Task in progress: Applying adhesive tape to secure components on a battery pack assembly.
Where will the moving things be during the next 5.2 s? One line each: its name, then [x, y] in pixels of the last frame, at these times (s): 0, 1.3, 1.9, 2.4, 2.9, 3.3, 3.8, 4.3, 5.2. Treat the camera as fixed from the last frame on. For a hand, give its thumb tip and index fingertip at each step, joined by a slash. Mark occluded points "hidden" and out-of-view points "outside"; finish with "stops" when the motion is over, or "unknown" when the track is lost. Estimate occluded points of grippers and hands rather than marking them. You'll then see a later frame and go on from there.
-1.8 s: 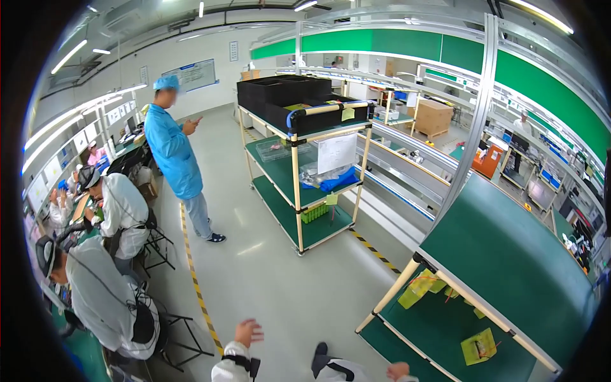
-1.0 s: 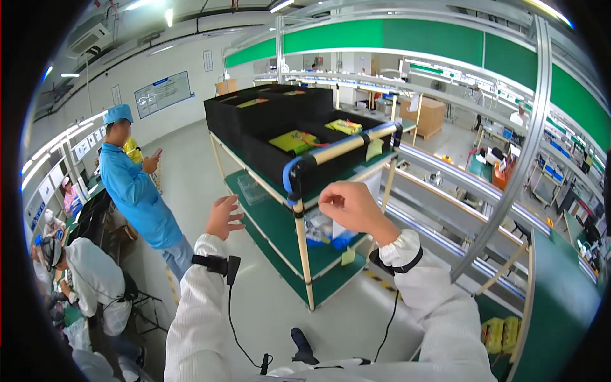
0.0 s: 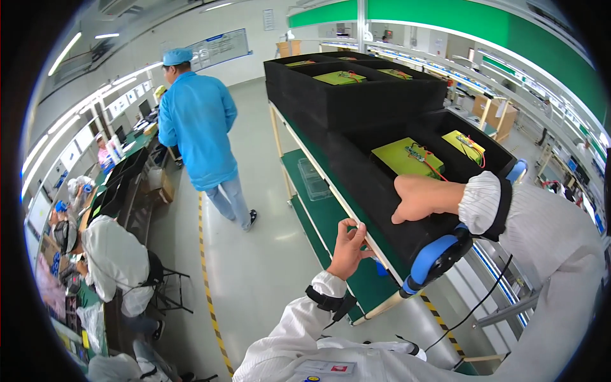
black foam two-compartment tray: [425, 167] [388, 182] [383, 195] [343, 217] [331, 224] [334, 229] [320, 224] [302, 235] [308, 237]
green battery pack with wires: [408, 159] [342, 175] [339, 193] [285, 216] [264, 236] [267, 248] [254, 255] [238, 255] [260, 291]
green battery pack with wires: [464, 146] [432, 154] [430, 168] [390, 181] [379, 192] [382, 191] [372, 179] [354, 188] [326, 172]
left hand: [364, 224]/[360, 225] [277, 220]/[300, 225] [274, 223]/[276, 208] [195, 263]/[220, 255] [204, 282]/[226, 276] [212, 279]/[235, 275] [190, 290]/[215, 286] [178, 277]/[195, 275] [218, 376]/[233, 363]
right hand: [396, 222]/[412, 207] [303, 269]/[309, 264] [466, 161]/[469, 154] [440, 166]/[453, 156] [424, 139]/[417, 160] [417, 136]/[404, 151] [406, 121]/[389, 143] [394, 126]/[379, 145] [334, 111]/[329, 136]

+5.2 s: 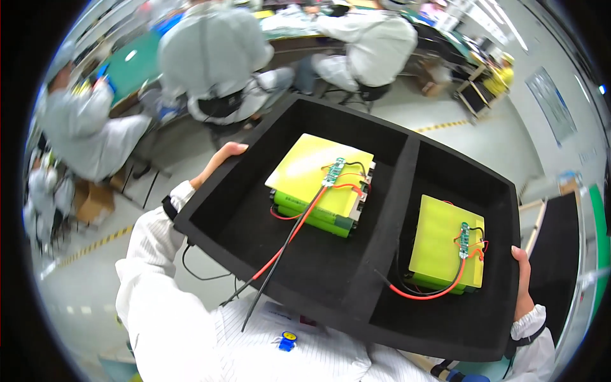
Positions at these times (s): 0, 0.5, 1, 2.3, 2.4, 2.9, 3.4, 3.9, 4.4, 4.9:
black foam two-compartment tray: [382, 229] [388, 244] [356, 204] [153, 312] [144, 318] [120, 349] [98, 355] [74, 337] hidden [53, 277]
green battery pack with wires: [321, 183] [331, 218] [302, 205] [163, 349] [155, 352] [130, 374] [104, 374] hidden hidden [54, 291]
green battery pack with wires: [448, 244] [418, 225] [399, 178] [135, 277] [125, 284] [104, 325] [87, 333] [67, 319] [58, 299] [50, 261]
left hand: [240, 148]/[255, 162] [283, 219]/[294, 225] [231, 228]/[245, 227] outside/[180, 369] outside/[174, 370] outside/[144, 381] outside/[112, 381] unknown
right hand: [513, 245]/[488, 244] [497, 207]/[478, 212] [433, 145]/[421, 153] [107, 237]/[117, 248] [99, 246]/[107, 256] [77, 298]/[84, 303] [69, 308]/[74, 312] [55, 298]/[58, 303] [48, 278]/[51, 282] [46, 242]/[50, 242]

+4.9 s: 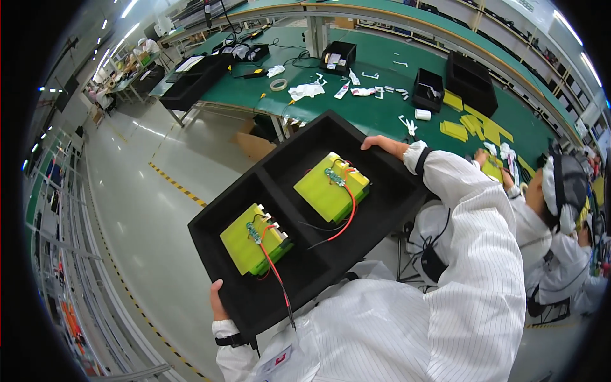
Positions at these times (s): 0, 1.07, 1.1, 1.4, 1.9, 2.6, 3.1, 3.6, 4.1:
black foam two-compartment tray: [296, 220] [328, 172] [329, 171] [322, 174] [326, 173] [340, 175] [336, 174] [326, 179] [327, 175]
green battery pack with wires: [256, 240] [299, 191] [300, 190] [293, 193] [299, 192] [310, 191] [307, 193] [303, 199] [297, 197]
green battery pack with wires: [331, 187] [354, 143] [356, 143] [356, 134] [357, 139] [360, 146] [354, 140] [352, 139] [395, 89]
left hand: [217, 280]/[231, 272] [268, 220]/[276, 221] [268, 220]/[276, 222] [266, 215]/[277, 217] [272, 217]/[278, 218] [286, 218]/[282, 218] [285, 223]/[285, 223] [280, 227]/[282, 226] [274, 224]/[281, 225]
right hand: [364, 147]/[360, 153] [377, 125]/[372, 122] [375, 125]/[373, 124] [361, 132]/[365, 132] [355, 133]/[354, 138] [368, 146]/[368, 150] [362, 143]/[359, 144] [360, 139]/[359, 139] [407, 101]/[402, 101]

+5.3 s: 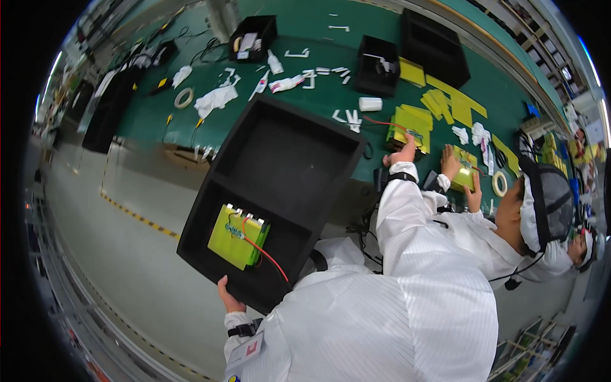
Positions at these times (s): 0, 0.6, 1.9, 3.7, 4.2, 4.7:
black foam two-compartment tray: [263, 199] [269, 199] [270, 196] [144, 331] [132, 321] [113, 283]
green battery pack with wires: [239, 236] [245, 232] [238, 223] [311, 113] [314, 116] [314, 124]
left hand: [223, 276]/[232, 270] [230, 270]/[237, 264] [245, 267]/[233, 255] outside [192, 379]/[191, 366] [148, 345]/[146, 331]
right hand: [400, 135]/[400, 135] [274, 224]/[288, 212] [249, 214]/[251, 210] [320, 133]/[322, 114] [326, 111]/[319, 114] [331, 124]/[332, 128]

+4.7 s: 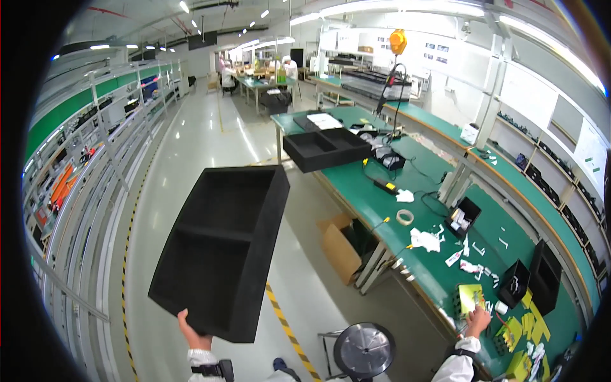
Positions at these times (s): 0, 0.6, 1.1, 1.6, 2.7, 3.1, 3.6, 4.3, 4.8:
black foam two-compartment tray: [224, 244] [258, 170] [303, 137] [332, 145] [337, 146] [341, 161] [319, 170] [309, 172] [343, 172]
black foam two-compartment tray: [327, 148] [327, 148] [327, 148] [327, 148] [327, 148] [307, 173] [312, 186] [318, 182] [323, 178]
left hand: [183, 309]/[193, 299] [211, 181]/[216, 186] [262, 128]/[264, 136] [299, 126]/[299, 134] [309, 153]/[310, 140] [291, 159]/[294, 172] [266, 170]/[272, 175] unknown
right hand: [476, 306]/[476, 309] [351, 321]/[351, 322] [343, 295]/[342, 297] [319, 282]/[317, 283] [325, 266]/[325, 267] [343, 165]/[346, 169] [377, 128]/[383, 135] [351, 165]/[354, 173] [362, 188]/[365, 198]

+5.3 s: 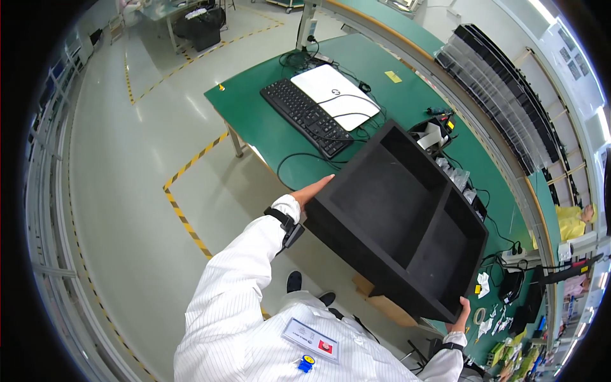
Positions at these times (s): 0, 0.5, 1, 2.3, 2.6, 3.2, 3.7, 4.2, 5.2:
black foam two-compartment tray: [411, 220] [421, 223] [431, 228] [428, 204] [441, 224] stops
black foam two-compartment tray: [382, 267] [378, 270] [393, 270] [376, 234] [395, 245] [402, 245] stops
left hand: [336, 172]/[342, 186] [345, 190]/[347, 199] [344, 196]/[349, 196] [347, 160]/[337, 159] [328, 162]/[309, 161] [338, 316]/[334, 312] [375, 335]/[371, 332] [383, 352]/[380, 354] [413, 360]/[409, 357]
right hand: [463, 297]/[455, 293] [461, 296]/[454, 293] [480, 300]/[470, 295] [467, 289]/[457, 287] [452, 299]/[447, 289] outside outside outside [470, 371]/[469, 370]

